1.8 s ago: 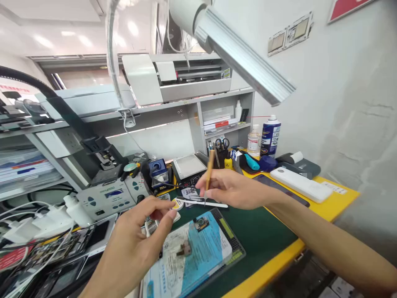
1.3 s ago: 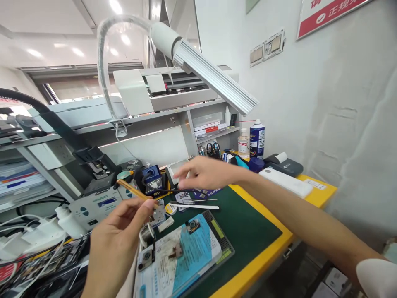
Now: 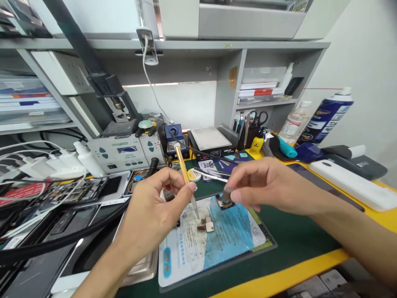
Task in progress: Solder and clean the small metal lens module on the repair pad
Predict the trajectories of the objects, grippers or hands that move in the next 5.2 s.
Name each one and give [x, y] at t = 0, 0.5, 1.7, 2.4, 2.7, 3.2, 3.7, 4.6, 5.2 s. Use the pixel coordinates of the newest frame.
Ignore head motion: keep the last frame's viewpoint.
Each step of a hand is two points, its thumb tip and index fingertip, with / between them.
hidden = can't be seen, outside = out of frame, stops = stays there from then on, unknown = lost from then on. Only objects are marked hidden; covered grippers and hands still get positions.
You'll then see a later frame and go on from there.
gold-handled craft knife: [187, 182] [159, 216] [175, 222] [180, 220] [181, 219] stops
small gray sharpening stone: [227, 195] [204, 242] [207, 253] [205, 262] [206, 259] [204, 260] [205, 259] [204, 259] [207, 257]
left hand: [196, 185]/[186, 191] [170, 217]/[161, 226] [185, 225]/[175, 239] [189, 225]/[183, 234] [190, 223]/[183, 233] [194, 221]/[187, 229] [195, 220]/[188, 229] [192, 221]/[186, 226] [191, 223]/[190, 230]
right hand: [231, 199]/[230, 196] [201, 248]/[199, 250] [202, 257]/[211, 266] [217, 266]/[209, 278] [217, 266]/[210, 279] [217, 267]/[205, 279] [217, 266]/[205, 277] [220, 268]/[209, 280] [215, 259]/[210, 269]

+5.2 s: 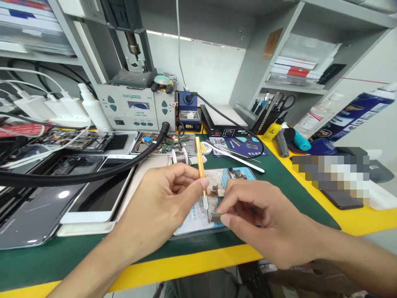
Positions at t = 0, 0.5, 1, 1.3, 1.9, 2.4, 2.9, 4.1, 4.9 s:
right hand: [229, 219]/[225, 225] [223, 219]/[217, 226] [226, 221]/[215, 227] [226, 219]/[219, 226] [226, 219]/[218, 226] [228, 222]/[219, 229] [226, 220]/[220, 226] stops

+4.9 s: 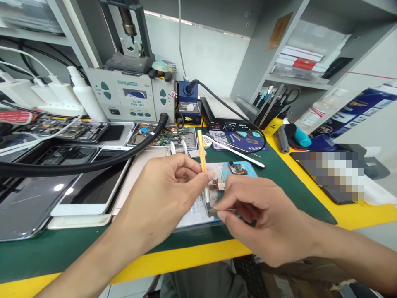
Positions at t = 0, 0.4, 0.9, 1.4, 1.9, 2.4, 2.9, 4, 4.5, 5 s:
gold-handled craft knife: [204, 171] [204, 171] [203, 170] [200, 169] [194, 158] [171, 151] [196, 116] [269, 147] [266, 158] [263, 164]
small gray sharpening stone: [213, 212] [214, 212] [213, 212] [217, 209] [290, 113] [239, 143] stops
left hand: [216, 174]/[207, 181] [214, 173]/[206, 180] [215, 173]/[206, 180] [213, 170]/[204, 176] [210, 154]/[194, 163] [179, 148]/[165, 148] [235, 128]/[199, 135] [215, 190]/[222, 183] [217, 184]/[220, 180] [213, 184]/[217, 184]
right hand: [228, 214]/[223, 221] [229, 214]/[224, 222] [228, 214]/[223, 222] [223, 211]/[223, 217] [292, 117]/[281, 119] [237, 134]/[235, 132] [289, 100]/[275, 109] [250, 167]/[248, 168] [241, 169]/[240, 173] [232, 183]/[238, 179]

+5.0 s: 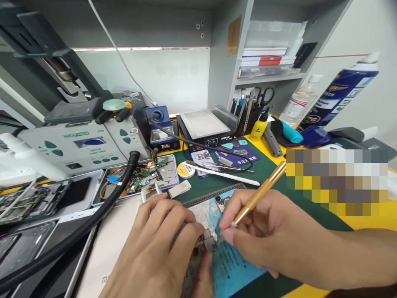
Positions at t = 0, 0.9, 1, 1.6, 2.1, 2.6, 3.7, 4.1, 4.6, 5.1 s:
gold-handled craft knife: [253, 201] [251, 204] [251, 205] [248, 205] [246, 203] [246, 201] [245, 201] [243, 203] [243, 200] [243, 199]
left hand: [198, 243]/[203, 243] [195, 242]/[200, 249] [196, 241]/[200, 248] [196, 244]/[208, 245] [200, 247]/[213, 246] [200, 246]/[213, 243] [203, 248]/[215, 239] [202, 246]/[215, 238] [201, 249]/[213, 241] [203, 247]/[218, 236]
right hand: [221, 239]/[227, 232] [221, 242]/[225, 238] [222, 242]/[224, 238] [227, 246]/[224, 239] [228, 243]/[226, 238] [227, 243]/[224, 236] [228, 242]/[225, 239] [227, 244]/[225, 241] [225, 238]/[221, 234] [224, 238]/[220, 235]

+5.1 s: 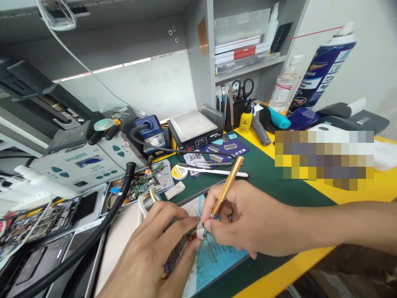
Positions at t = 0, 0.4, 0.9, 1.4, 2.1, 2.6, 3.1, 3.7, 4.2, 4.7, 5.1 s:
gold-handled craft knife: [225, 192] [224, 193] [224, 196] [224, 192] [224, 193] [221, 191] [231, 185] [213, 188] [210, 190] stops
left hand: [191, 239]/[204, 228] [192, 237]/[207, 226] [192, 238]/[209, 226] [192, 240]/[209, 227] [193, 239]/[208, 226] [195, 240]/[207, 225] [193, 242]/[206, 225] [192, 244]/[207, 227] [190, 243]/[198, 247] [190, 240]/[200, 244] [190, 241]/[199, 248]
right hand: [208, 229]/[206, 226] [213, 236]/[209, 229] [210, 233]/[207, 229] [209, 229]/[207, 226] [209, 228]/[207, 227] [208, 223]/[205, 221] [208, 216]/[200, 217] [201, 224]/[188, 209] [200, 226]/[192, 217] [197, 227]/[195, 229] [199, 230]/[195, 230]

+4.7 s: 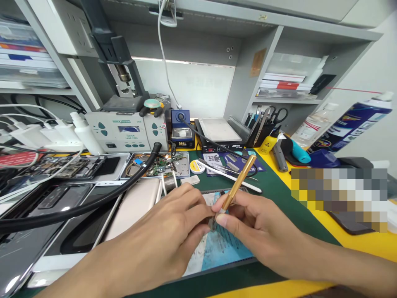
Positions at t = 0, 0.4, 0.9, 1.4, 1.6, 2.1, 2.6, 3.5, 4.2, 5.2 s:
gold-handled craft knife: [234, 190] [236, 190] [236, 192] [236, 193] [236, 193] [237, 194] [238, 194] [235, 198] [235, 198] [238, 201]
left hand: [206, 224]/[213, 231] [206, 225]/[212, 235] [207, 223]/[212, 233] [207, 223]/[208, 234] [207, 224]/[209, 234] [207, 225]/[210, 235] [208, 226]/[209, 236] [207, 226]/[217, 235] [208, 224]/[218, 232] [206, 226]/[223, 229]
right hand: [218, 214]/[212, 216] [219, 217]/[212, 217] [220, 218]/[213, 219] [220, 219]/[215, 222] [220, 220]/[214, 222] [221, 221]/[214, 222] [220, 220]/[214, 221] [223, 222]/[215, 221] stops

